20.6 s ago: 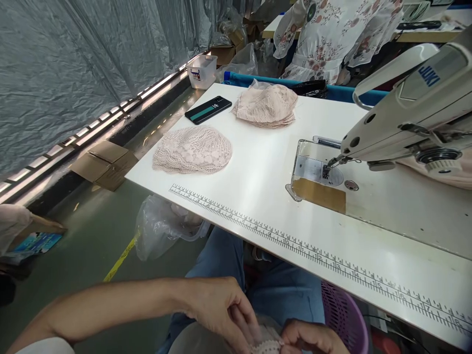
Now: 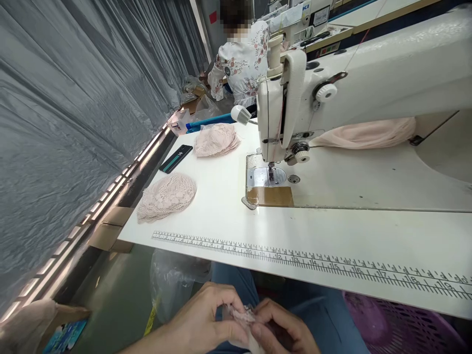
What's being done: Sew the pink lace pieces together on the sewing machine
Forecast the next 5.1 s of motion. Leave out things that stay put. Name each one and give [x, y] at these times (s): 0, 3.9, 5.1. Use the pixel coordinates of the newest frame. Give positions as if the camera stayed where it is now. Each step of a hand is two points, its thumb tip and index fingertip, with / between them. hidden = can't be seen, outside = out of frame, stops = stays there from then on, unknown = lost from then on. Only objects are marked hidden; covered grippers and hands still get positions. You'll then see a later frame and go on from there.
pink lace piece with sheer lining: [246, 326] [247, 317] [262, 339]
left hand: [251, 335]/[245, 327] [248, 309]/[247, 313] [257, 353]/[259, 341]

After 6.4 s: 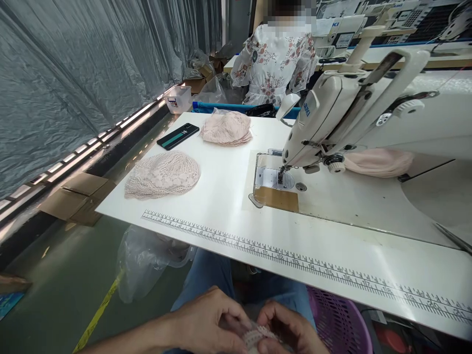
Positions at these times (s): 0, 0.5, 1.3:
pink lace piece with sheer lining: [254, 337] [254, 341] [256, 347]
left hand: outside/[254, 341] [251, 348]/[254, 349] outside
right hand: [259, 340]/[263, 338] [255, 339]/[261, 344] [265, 343]/[271, 348]

